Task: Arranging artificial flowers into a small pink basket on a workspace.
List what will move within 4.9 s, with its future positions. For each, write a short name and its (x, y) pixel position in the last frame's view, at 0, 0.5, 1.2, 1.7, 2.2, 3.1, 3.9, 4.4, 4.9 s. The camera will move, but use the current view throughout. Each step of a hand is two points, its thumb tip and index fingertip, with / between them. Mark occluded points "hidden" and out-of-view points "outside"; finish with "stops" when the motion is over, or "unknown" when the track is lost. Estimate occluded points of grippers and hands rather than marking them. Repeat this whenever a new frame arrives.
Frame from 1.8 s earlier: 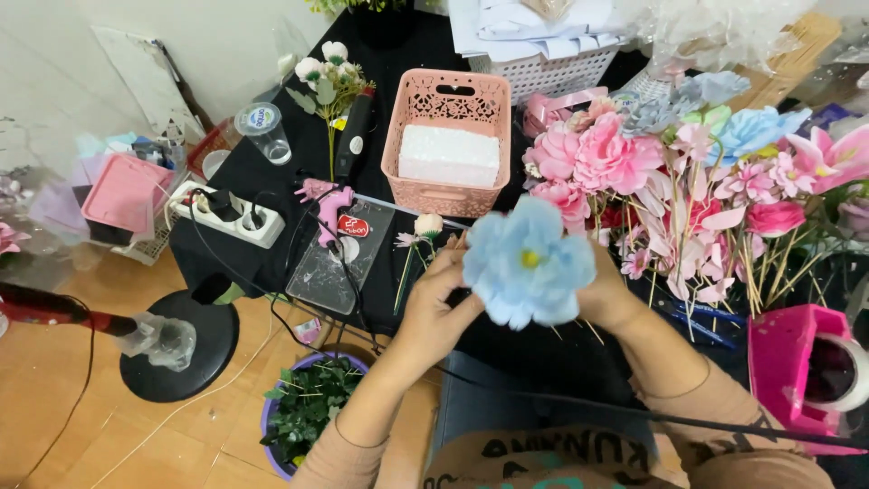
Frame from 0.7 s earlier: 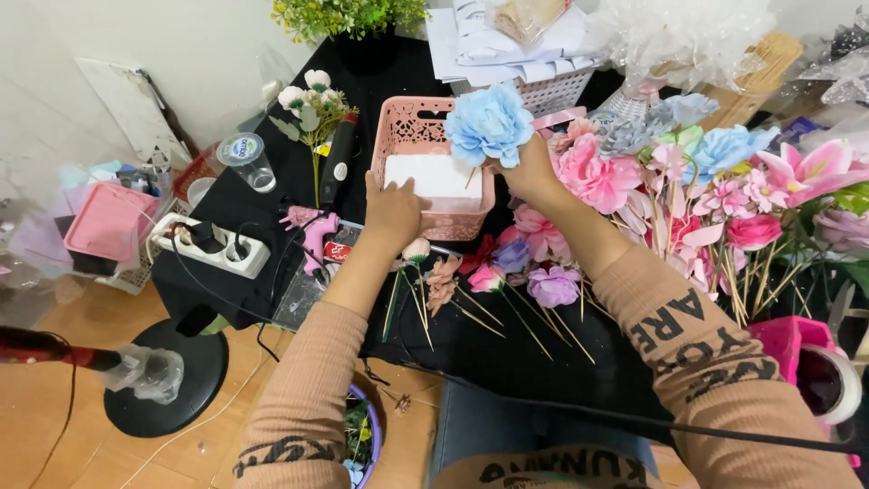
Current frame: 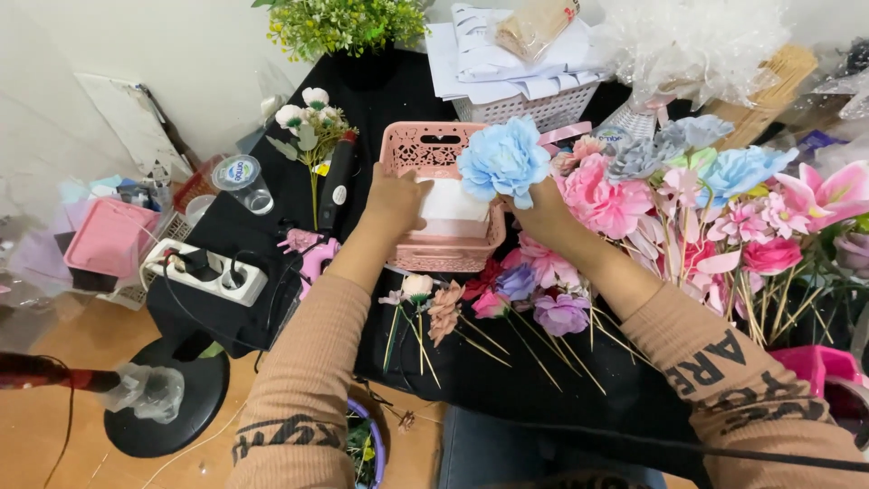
large light blue flower: (504, 160) (509, 142) (507, 151) (509, 162) (506, 170) (501, 175) stops
tan rose: (447, 302) (447, 302) (447, 302) (447, 302) (447, 302) (447, 302) (475, 326) (414, 228) (448, 135)
left hand: (422, 227)/(427, 189) (440, 212)/(436, 186) (442, 219)/(442, 202) (442, 219)/(442, 201) (441, 219)/(442, 200) (411, 313)/(418, 304) (495, 366)/(490, 371) (438, 267)/(429, 271) (451, 161)/(450, 168)
right hand: (500, 199)/(505, 169) (503, 186)/(506, 156) (493, 188)/(492, 158) (492, 194)/(490, 164) (492, 195)/(487, 166) (497, 338)/(489, 329) (493, 363)/(497, 351) (571, 354)/(567, 343) (615, 363)/(610, 354)

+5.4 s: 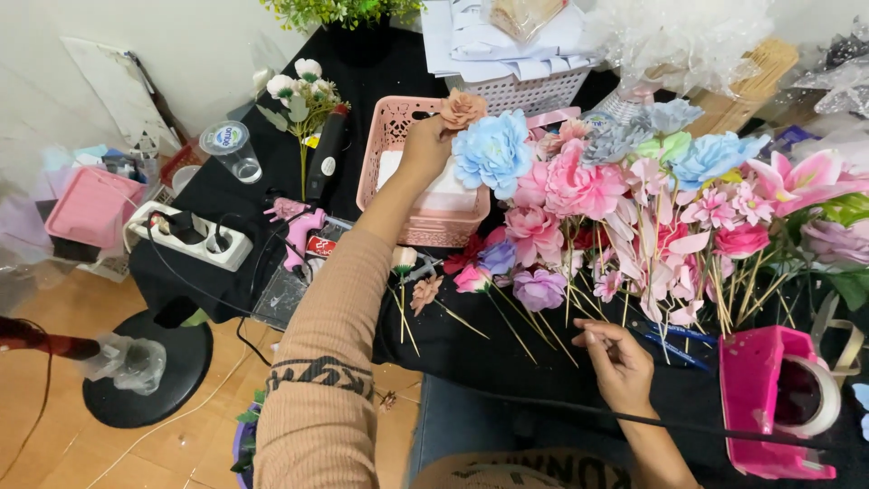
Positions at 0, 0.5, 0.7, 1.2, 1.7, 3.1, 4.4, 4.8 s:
pink lattice basket: (424, 170) (424, 170) (424, 170) (424, 170) (424, 170) (422, 173) (460, 251) (522, 281)
white foam block: (437, 183) (437, 183) (437, 183) (437, 183) (437, 183) (422, 183) (447, 258) (527, 283)
large light blue flower: (493, 152) (493, 152) (493, 152) (493, 152) (493, 152) (487, 158) (343, 364) (499, 391)
tan rose: (463, 109) (478, 113) (484, 111) (492, 110) (497, 112) (489, 112) (418, 288) (574, 361)
left hand: (455, 136)/(464, 138) (463, 139)/(476, 143) (469, 127)/(477, 144) (475, 123)/(476, 139) (465, 143)/(463, 141) (487, 221)/(474, 215) (368, 346)/(386, 341) (412, 380)/(463, 380)
right hand: (590, 337)/(585, 328) (585, 335)/(582, 328) (585, 336)/(581, 327) (585, 336)/(580, 327) (586, 336)/(581, 326) (580, 332)/(575, 321) (543, 339)/(540, 336) (567, 402)/(576, 359)

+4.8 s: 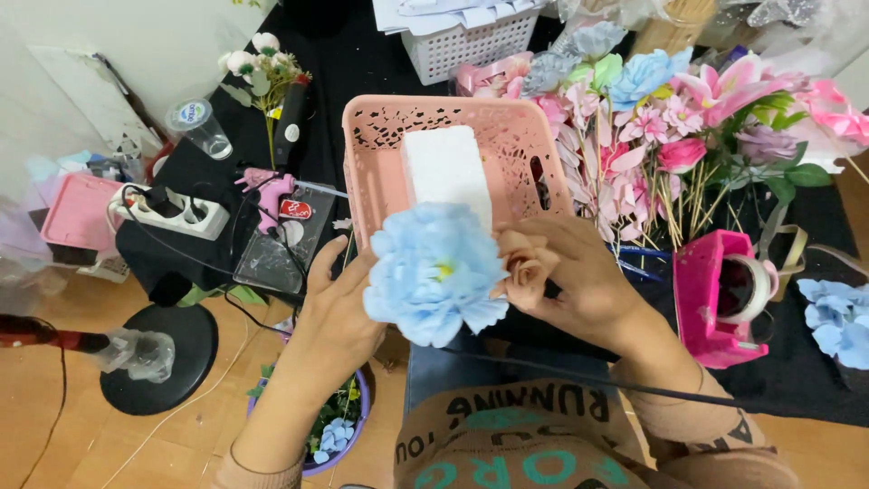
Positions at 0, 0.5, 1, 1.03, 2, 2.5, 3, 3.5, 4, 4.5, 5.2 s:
pink lattice basket: (455, 183) (491, 205) (500, 209) (500, 210) (497, 215) (487, 200) (345, 156) (352, 186) (407, 199) (441, 222) (444, 220)
white foam block: (445, 170) (487, 180) (500, 191) (499, 193) (488, 194) (422, 165) (343, 128) (349, 172) (411, 196) (441, 229) (447, 220)
large light blue flower: (434, 272) (484, 263) (475, 275) (473, 273) (484, 275) (442, 204) (295, 196) (303, 260) (347, 294) (338, 345) (358, 304)
tan rose: (524, 266) (579, 266) (577, 296) (576, 293) (572, 285) (542, 200) (396, 165) (402, 237) (446, 297) (448, 367) (459, 323)
tan rose: hidden hidden hidden hidden hidden hidden hidden (430, 275) (625, 281) (546, 329) (521, 305)
left hand: (365, 281)/(408, 273) (404, 284)/(416, 288) (405, 285)/(419, 294) (405, 285)/(418, 294) (415, 287)/(431, 289) (424, 267)/(413, 228) (315, 234)/(302, 211) (308, 275)/(296, 261) (350, 289)/(336, 261) (357, 296)/(342, 263) (368, 291)/(347, 255)
right hand: (506, 288)/(510, 248) (556, 280)/(567, 283) (546, 282)/(553, 280) (545, 282)/(553, 280) (540, 286)/(548, 271) (554, 230)/(555, 239) (445, 271)/(440, 267) (457, 298)/(452, 282) (610, 295)/(596, 309) (549, 323)/(502, 314) (506, 299)/(499, 309)

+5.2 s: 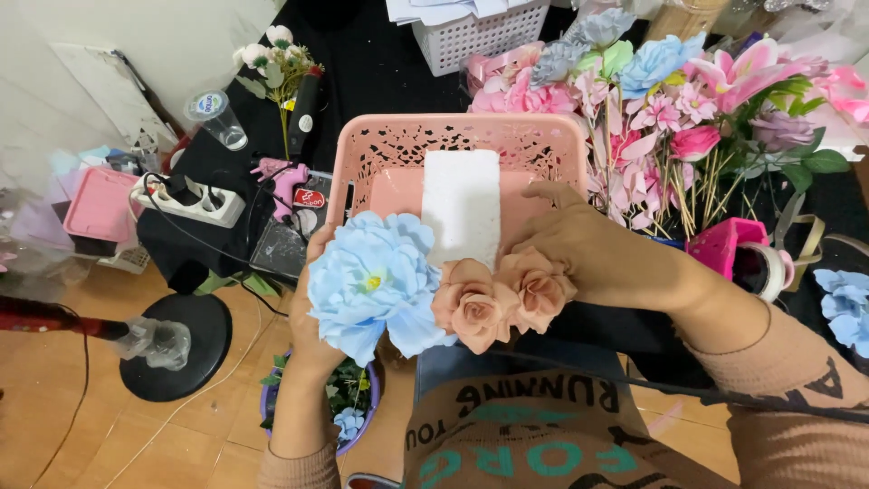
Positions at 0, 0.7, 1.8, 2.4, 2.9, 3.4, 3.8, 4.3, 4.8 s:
pink lattice basket: (459, 204) (386, 141) (348, 156) (450, 186) (475, 200) (479, 203) (477, 200) (472, 191) (459, 182)
white foam block: (462, 204) (384, 120) (349, 150) (453, 186) (475, 199) (477, 199) (476, 197) (474, 196) (460, 182)
large light blue flower: (375, 284) (316, 191) (298, 237) (406, 295) (427, 319) (431, 327) (426, 314) (421, 304) (411, 271)
tan rose: (474, 304) (430, 184) (390, 226) (493, 300) (509, 325) (512, 330) (501, 322) (498, 312) (490, 279)
tan rose: (535, 288) (484, 165) (433, 202) (536, 274) (536, 297) hidden hidden hidden (537, 273)
pale pink daisy: hidden hidden hidden (695, 237) (533, 221) (527, 239) (515, 240) (515, 240) (508, 220)
left hand: (384, 273)/(364, 236) (325, 233)/(292, 192) (309, 249)/(288, 233) (380, 280)/(381, 279) (402, 281)/(404, 286) (408, 291)/(408, 292) (402, 283)/(404, 285) (399, 277)/(396, 276) (402, 253)/(395, 248)
right hand: (520, 280)/(513, 291) (622, 181)/(615, 176) (456, 211)/(450, 211) (659, 246)/(624, 228) (533, 254)/(514, 252) (543, 272)/(520, 266) (528, 260)/(518, 263) (515, 263)/(508, 263) (503, 244)/(496, 238)

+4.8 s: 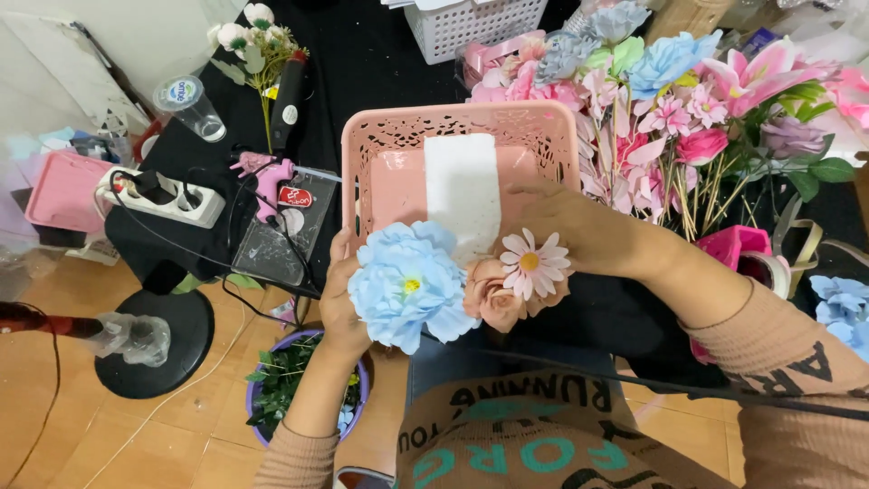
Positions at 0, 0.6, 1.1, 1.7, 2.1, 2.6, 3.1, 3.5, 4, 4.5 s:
pink lattice basket: (460, 190) (345, 105) (346, 138) (455, 214) (481, 227) (481, 222) (486, 222) (487, 218) (455, 121) (495, 107)
white foam block: (462, 190) (341, 91) (347, 128) (452, 208) (477, 220) (477, 220) (483, 222) (484, 217) (458, 108) (495, 89)
large light blue flower: (409, 285) (300, 183) (311, 230) (421, 365) (427, 381) (431, 367) (438, 358) (441, 343) (406, 218) (454, 193)
tan rose: (493, 295) (413, 165) (414, 219) (499, 355) (509, 378) (509, 378) (518, 375) (522, 365) (510, 236) (549, 216)
tan rose: (543, 289) (472, 140) (469, 192) hidden hidden hidden hidden hidden (566, 222) (601, 203)
pale pink daisy: (534, 264) (425, 112) (430, 170) (540, 335) (557, 374) (563, 359) (561, 348) (563, 335) (545, 190) (589, 172)
peach bud flower: hidden hidden hidden (771, 274) (544, 324) (523, 338) (511, 331) (514, 319) (485, 178) (533, 156)
left hand: (399, 266)/(391, 261) (314, 207)/(295, 194) (318, 247)/(301, 235) (380, 319)/(375, 318) (391, 330)/(399, 328) (401, 332)/(406, 326) (405, 329)/(407, 329) (413, 314)/(409, 316) (393, 235)/(382, 236) (411, 211)/(335, 135)
right hand: (510, 263)/(502, 254) (454, 263)/(454, 254) (418, 247)/(421, 247) (633, 270)/(625, 262) (512, 307)/(491, 307) (504, 316)/(482, 319) (508, 298)/(487, 308) (502, 297)/(472, 306) (603, 154)/(626, 94) (609, 138)/(604, 87)

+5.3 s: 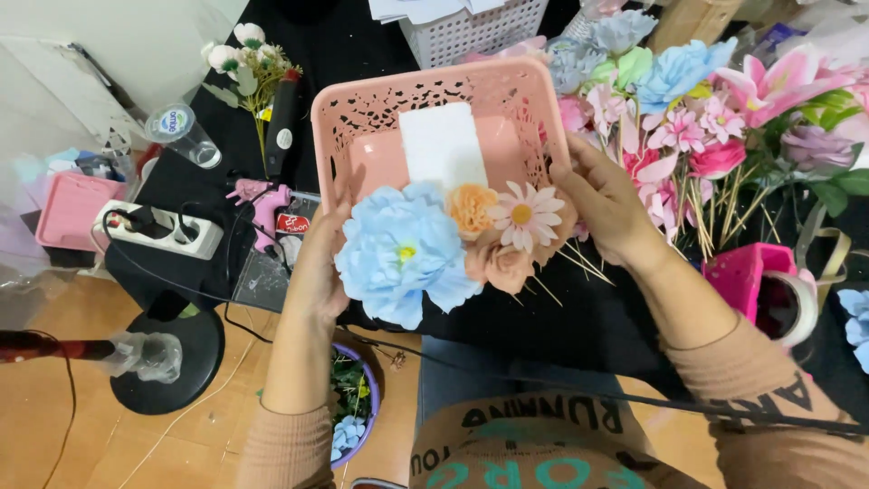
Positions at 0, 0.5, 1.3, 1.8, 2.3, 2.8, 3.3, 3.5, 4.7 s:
pink lattice basket: (441, 163) (471, 105) (411, 21) outside (398, 39) (367, 84) (378, 85) (374, 82) (417, 119)
white foam block: (443, 147) (466, 90) outside outside (399, 32) (375, 74) (385, 86) (383, 84) (426, 127)
large light blue flower: (405, 253) (454, 205) (420, 110) (406, 82) (360, 136) (296, 125) (292, 88) (288, 82) (345, 84)
tan rose: (500, 261) (560, 211) (540, 102) (529, 59) (456, 146) (368, 165) (317, 140) (311, 133) (341, 140)
tan rose: (554, 234) hidden hidden hidden hidden (422, 162) hidden hidden (364, 176)
pale pink daisy: (525, 216) (587, 158) (560, 34) outside (490, 107) (403, 142) (346, 137) (341, 131) (369, 147)
peach bud flower: (471, 208) (530, 152) (502, 35) (484, 9) (441, 103) (368, 125) (335, 109) (329, 102) (373, 118)
small bright pink rose: hidden hidden (453, 269) (453, 269) (453, 269) (453, 269) (453, 269) (453, 269) (477, 225)
left hand: (353, 201)/(349, 158) (411, 430)/(413, 403) (444, 304)/(445, 285) (446, 281)/(454, 260) (437, 293)/(436, 286) (371, 283)/(386, 267) (380, 160)/(362, 183) (379, 174)/(359, 190) (369, 196)/(363, 177)
right hand: (546, 167)/(541, 118) (598, 117)/(580, 32) (538, 21)/outside outside (528, 41)/outside (447, 126)/(462, 81) (404, 146)/(440, 129) (414, 139)/(444, 114) (498, 217)/(492, 210)

